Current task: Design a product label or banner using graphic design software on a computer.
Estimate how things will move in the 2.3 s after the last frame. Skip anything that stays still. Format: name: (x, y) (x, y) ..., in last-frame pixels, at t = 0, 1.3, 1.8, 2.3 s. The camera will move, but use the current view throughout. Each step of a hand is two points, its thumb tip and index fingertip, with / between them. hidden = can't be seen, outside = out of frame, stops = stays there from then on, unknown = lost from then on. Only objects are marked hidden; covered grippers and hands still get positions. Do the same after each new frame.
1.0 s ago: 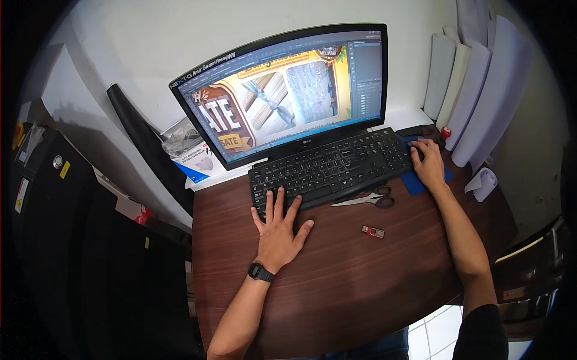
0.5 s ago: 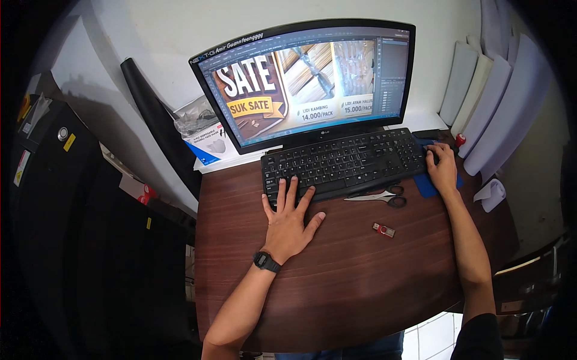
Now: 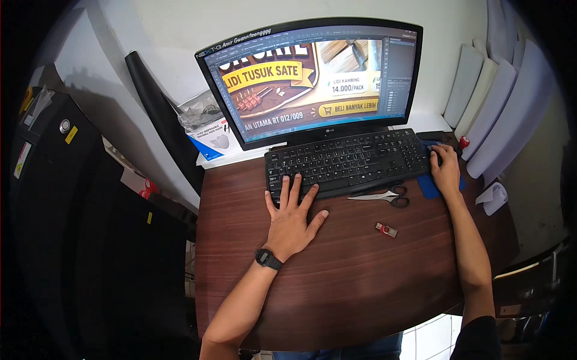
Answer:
right hand: (434, 153)/(434, 146) (430, 154)/(434, 139) (411, 161)/(419, 135) unknown

